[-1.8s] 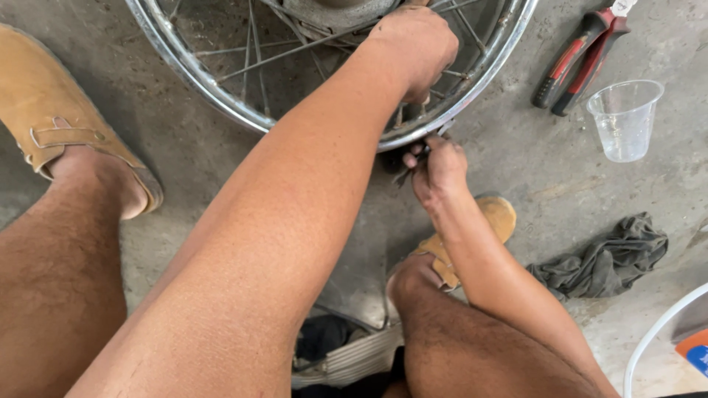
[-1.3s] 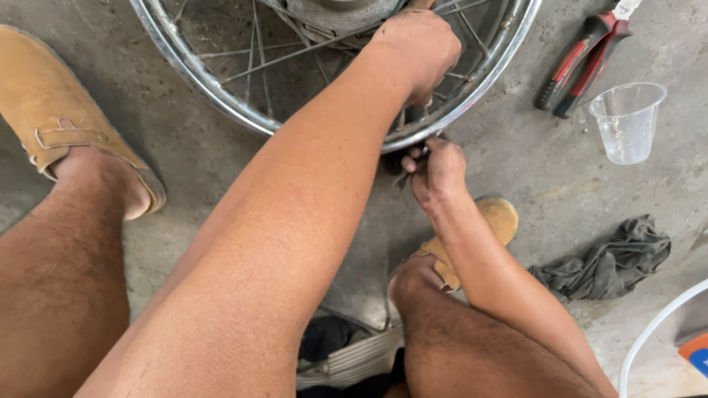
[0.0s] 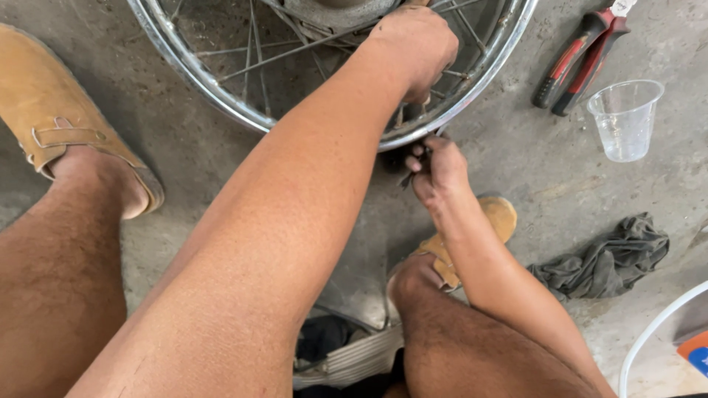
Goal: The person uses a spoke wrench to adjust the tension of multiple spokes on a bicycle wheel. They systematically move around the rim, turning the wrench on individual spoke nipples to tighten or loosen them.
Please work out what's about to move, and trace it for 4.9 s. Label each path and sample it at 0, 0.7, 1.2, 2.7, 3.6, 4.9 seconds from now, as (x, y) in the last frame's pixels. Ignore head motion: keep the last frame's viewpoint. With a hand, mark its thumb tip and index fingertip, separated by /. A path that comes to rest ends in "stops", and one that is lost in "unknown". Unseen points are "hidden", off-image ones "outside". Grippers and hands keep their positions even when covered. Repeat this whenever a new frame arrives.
small metal spoke wrench: (425, 158) (425, 157) (419, 158) (473, 67) (472, 70) (417, 62)
chrome spoked wheel: (332, 31) (334, 30) (336, 31) outside (328, 1) (343, 24)
left hand: (411, 91)/(420, 75) (423, 106)/(419, 76) (417, 98)/(421, 71) (412, 73)/(395, 79) (434, 82)/(416, 81) (421, 133)/(426, 125)
right hand: (428, 141)/(429, 129) (428, 139)/(427, 129) (424, 142)/(421, 127) (454, 76)/(461, 74) (450, 74)/(455, 67) (414, 101)/(433, 77)

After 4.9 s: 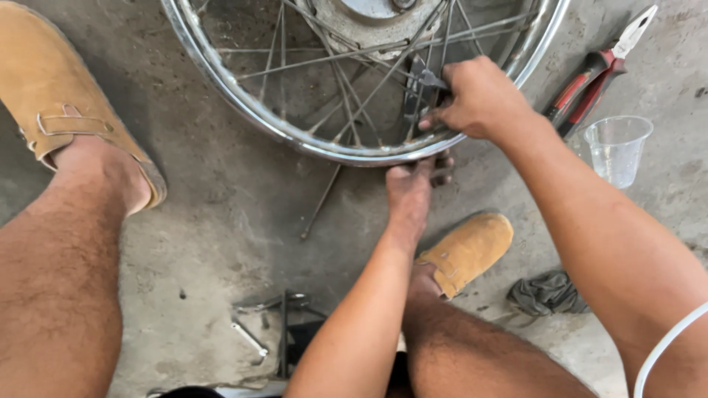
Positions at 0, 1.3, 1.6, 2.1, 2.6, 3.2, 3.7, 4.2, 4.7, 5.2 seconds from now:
small metal spoke wrench: (438, 84) (409, 96) stops
chrome spoked wheel: (367, 34) (382, 41) (386, 42) (387, 42) (385, 44) stops
left hand: (431, 153)/(435, 146) (403, 161)/(402, 155) (402, 165)/(397, 157) (401, 164)/(397, 156) (405, 159)/(399, 155) (404, 155)/(403, 160) (402, 161)/(402, 163) (403, 167)/(402, 162) (406, 162)/(410, 174) (396, 167)/(396, 160)
right hand: (430, 122)/(451, 101) (395, 129)/(412, 119) (398, 130)/(415, 120) (397, 132)/(416, 122) (394, 132)/(416, 123) (393, 131)/(411, 122) (396, 130)/(407, 120) stops

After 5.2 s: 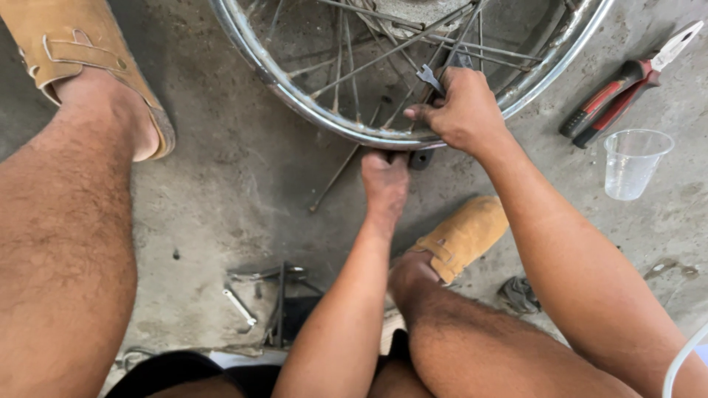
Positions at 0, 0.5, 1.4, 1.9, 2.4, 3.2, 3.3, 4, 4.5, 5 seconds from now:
small metal spoke wrench: (433, 81) (433, 78) (435, 78) (435, 79) (437, 79) (438, 77) (438, 75) (436, 74) (442, 81) (531, 70)
chrome spoked wheel: (412, 22) (413, 21) (413, 20) (413, 18) (415, 18) (418, 17) (419, 17) (416, 11) (426, 4) (425, 17)
left hand: (403, 154)/(402, 147) (406, 153)/(409, 162) (409, 150)/(414, 153) (413, 152)/(412, 144) (412, 152)/(408, 143) (410, 150)/(408, 151) (410, 150)/(408, 151) (404, 146)/(407, 145) (380, 127)/(377, 143) (425, 73)/(416, 68)
right hand: (418, 116)/(428, 102) (419, 114)/(431, 100) (419, 113)/(432, 100) (422, 114)/(430, 100) (423, 115)/(431, 101) (423, 114)/(434, 101) (423, 113)/(433, 99) (421, 110)/(435, 96) (424, 93)/(454, 100) (504, 61)/(525, 60)

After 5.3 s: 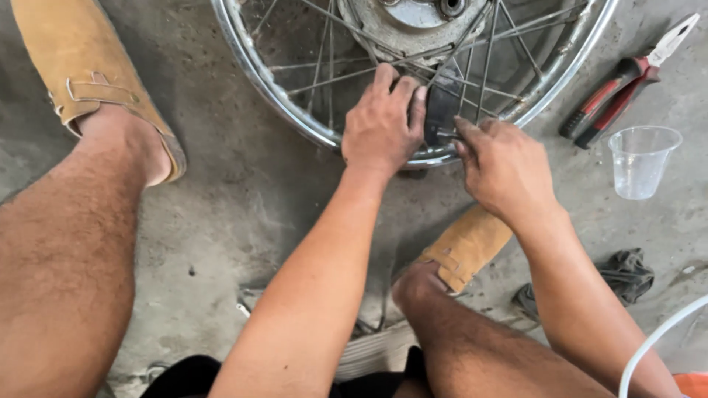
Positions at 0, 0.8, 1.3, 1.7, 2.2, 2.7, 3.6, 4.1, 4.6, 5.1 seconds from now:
small metal spoke wrench: (457, 136) (471, 166) (514, 158) (510, 155) (508, 134) (509, 100) (496, 158) (507, 101) (514, 123) (512, 144)
chrome spoked wheel: (415, 42) (421, 32) (399, 36) (406, 33) (410, 34) stops
left hand: (422, 95)/(413, 93) (430, 107)/(412, 110) (422, 98)/(408, 97) (437, 102)/(413, 122) (406, 93)/(407, 99) (414, 93)/(400, 106) (423, 96)/(408, 109) stops
right hand: (461, 148)/(458, 129) (479, 188)/(469, 168) (530, 218)/(501, 134) (504, 162)/(495, 148) (516, 119)/(511, 129) (512, 98)/(504, 106) (489, 161)/(491, 157) (503, 93)/(496, 111) (505, 129)/(495, 125) (520, 139)/(507, 126)

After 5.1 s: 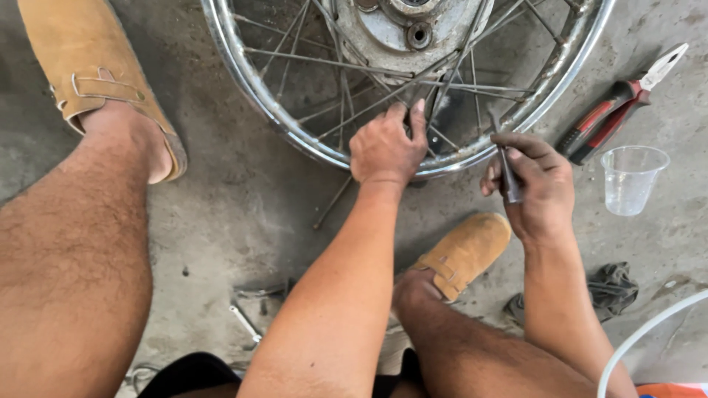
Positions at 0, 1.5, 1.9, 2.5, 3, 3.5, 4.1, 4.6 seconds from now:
small metal spoke wrench: (504, 155) (501, 121) (502, 119) (500, 113) (498, 142) (501, 146) (525, 131) (503, 117)
left hand: (420, 108)/(405, 124) (452, 128)/(399, 128) stops
right hand: (512, 150)/(500, 138) (502, 114)/(517, 109) (510, 108)/(523, 104) (508, 98)/(515, 100) (496, 136)/(517, 138) (511, 136)/(530, 140) (538, 117)/(555, 119) (511, 104)/(523, 105)

